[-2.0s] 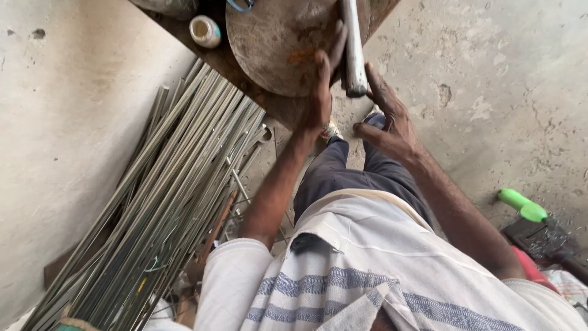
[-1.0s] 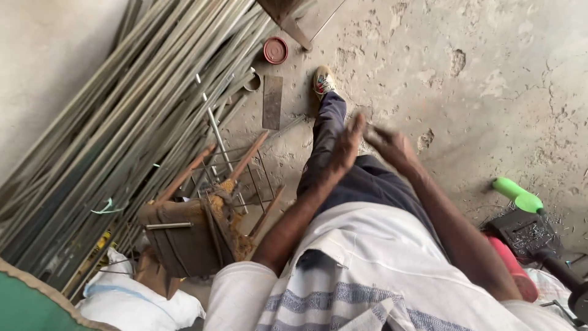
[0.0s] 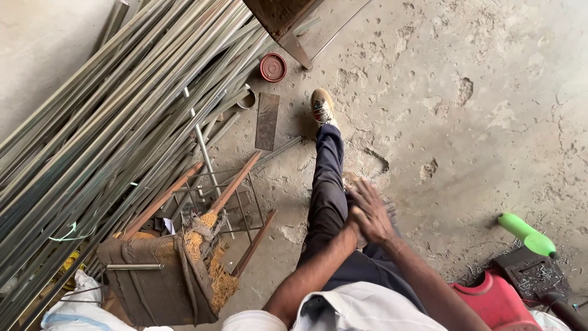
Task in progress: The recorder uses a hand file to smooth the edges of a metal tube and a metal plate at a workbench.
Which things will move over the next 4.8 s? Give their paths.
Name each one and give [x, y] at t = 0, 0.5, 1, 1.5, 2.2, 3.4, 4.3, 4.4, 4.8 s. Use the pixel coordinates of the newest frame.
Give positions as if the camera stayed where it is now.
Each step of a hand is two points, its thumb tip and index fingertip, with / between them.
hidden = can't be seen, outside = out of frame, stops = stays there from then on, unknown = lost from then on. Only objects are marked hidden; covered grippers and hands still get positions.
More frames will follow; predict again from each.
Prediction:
metal plate with welded tube edge: [416, 42] [416, 42] [416, 42] [416, 42] outside outside outside [312, 0] outside
left hand: [367, 197]/[389, 193] [410, 197]/[403, 155] [356, 165]/[371, 170] [409, 113]/[365, 40] [378, 83]/[353, 36] [345, 56]/[308, 40] [332, 75]/[295, 64] [335, 70]/[297, 61] [342, 54]/[305, 43]
right hand: [352, 210]/[350, 185] [415, 177]/[400, 174] [374, 198]/[377, 162] [425, 119]/[478, 47] [385, 120]/[394, 35] [347, 76]/[342, 22] [401, 72]/[386, 50] [398, 71]/[384, 49] [399, 76]/[386, 56]

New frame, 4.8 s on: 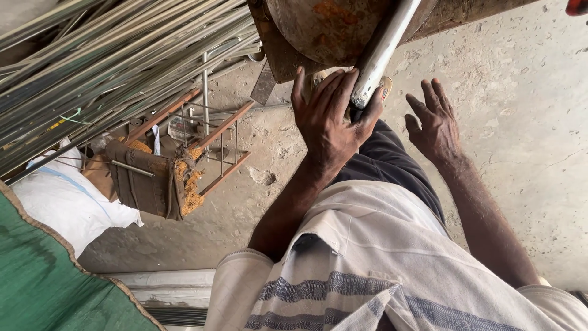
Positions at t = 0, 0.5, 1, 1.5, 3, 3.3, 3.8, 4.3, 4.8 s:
metal plate with welded tube edge: [390, 39] [391, 41] [394, 17] [386, 21] [350, 41] [344, 39] [361, 41] stops
left hand: [378, 95]/[356, 71] [373, 104]/[353, 79] [388, 62]/[366, 68] [369, 75]/[347, 94] [327, 119]/[328, 84] [320, 126]/[314, 80] [332, 149]/[336, 144] [423, 155]/[485, 163] [390, 143]/[429, 109]
right hand: [408, 117]/[408, 96] [410, 127]/[411, 106] [406, 139]/[408, 119] [405, 142]/[407, 123] [403, 153]/[409, 138] [421, 161]/[428, 151] [385, 139]/[422, 103] [381, 224]/[405, 161] [480, 135]/[512, 106]

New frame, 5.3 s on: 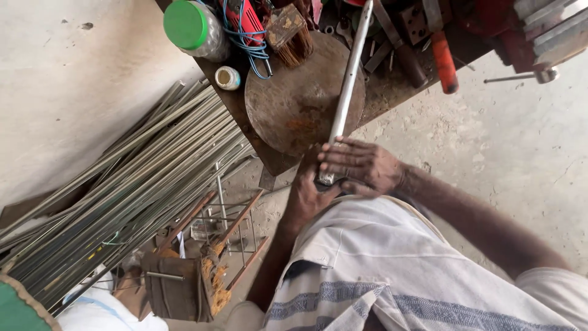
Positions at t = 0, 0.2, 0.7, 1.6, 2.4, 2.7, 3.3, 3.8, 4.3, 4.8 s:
metal plate with welded tube edge: [348, 90] [349, 83] [350, 86] [348, 82] [346, 70] [345, 82] [335, 105] [334, 98] [325, 84] [321, 80]
left hand: [346, 185]/[319, 144] [348, 181]/[325, 142] [351, 183]/[325, 141] [348, 177]/[324, 135] [327, 123]/[337, 89] [342, 86]/[349, 57] [345, 35]/[356, 15] [329, 82]/[342, 60] [299, 119]/[323, 95] [278, 151]/[309, 120]
right hand: [344, 185]/[323, 166] [352, 145]/[331, 127] [387, 39]/[359, 17] [362, 128]/[339, 100] [343, 144]/[346, 98] [350, 93]/[357, 56] [356, 44]/[360, 15] [344, 103]/[349, 65] [327, 142]/[332, 101] [322, 160]/[319, 124]

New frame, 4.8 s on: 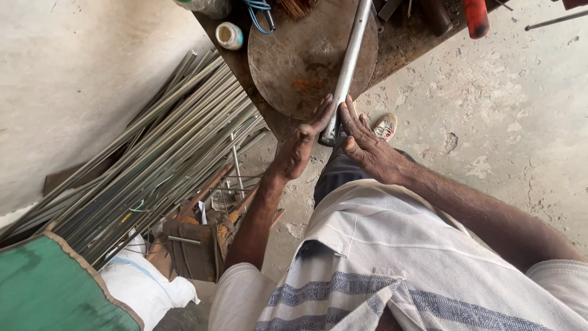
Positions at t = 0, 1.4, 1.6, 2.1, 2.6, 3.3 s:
metal plate with welded tube edge: [351, 55] [330, 39] [336, 35] [334, 37] [336, 41] [355, 44]
left hand: [299, 136]/[333, 101] [330, 87]/[314, 83] [332, 64]/[319, 69] [330, 66]/[313, 75] [333, 99]/[314, 107] [358, 90]/[341, 99]
right hand: [348, 146]/[343, 105] [419, 120]/[421, 121] [443, 143]/[447, 150] [434, 140]/[444, 140] [440, 143]/[451, 140] [442, 137]/[453, 133]

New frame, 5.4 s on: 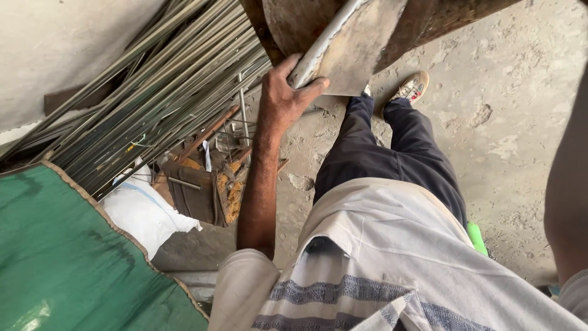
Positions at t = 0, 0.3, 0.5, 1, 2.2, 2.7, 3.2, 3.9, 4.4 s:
metal plate with welded tube edge: [351, 44] [354, 41] [350, 42] [333, 41] [340, 28] [346, 15] [337, 32] [342, 24] [339, 23]
flat file with orange handle: hidden [551, 64] [498, 72] [367, 53] [327, 52] [324, 14] [320, 66] [318, 37] [319, 71]
left hand: [324, 82]/[313, 72] [327, 87]/[314, 63] [320, 93]/[311, 68] [313, 96]/[297, 58] [301, 102]/[289, 41] [301, 103]/[290, 40] [303, 102]/[290, 42] [306, 100]/[293, 44] [306, 97]/[292, 54]

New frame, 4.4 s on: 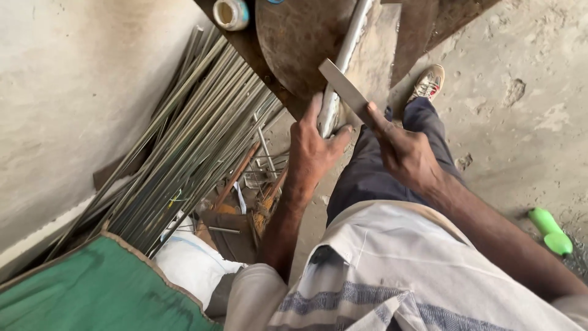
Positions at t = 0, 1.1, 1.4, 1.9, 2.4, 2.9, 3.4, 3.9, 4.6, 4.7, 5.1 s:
flat file with orange handle: [364, 110] [370, 78] [375, 37] [368, 105] [361, 81] [369, 44] [366, 107] [363, 103] [368, 114] [351, 65] [351, 60]
left hand: [348, 130]/[326, 94] [351, 129]/[324, 87] [354, 130]/[325, 89] [351, 126]/[322, 87] [359, 127]/[329, 88] [369, 129]/[336, 84] [361, 127]/[331, 89] stops
right hand: [383, 135]/[377, 107] [389, 102]/[376, 78] [386, 57]/[386, 26] [388, 125]/[380, 97] [382, 98]/[372, 70] [380, 67]/[373, 34] [386, 128]/[372, 99] [390, 125]/[369, 96] [392, 131]/[375, 107] [377, 93]/[368, 63] [376, 89]/[363, 56]

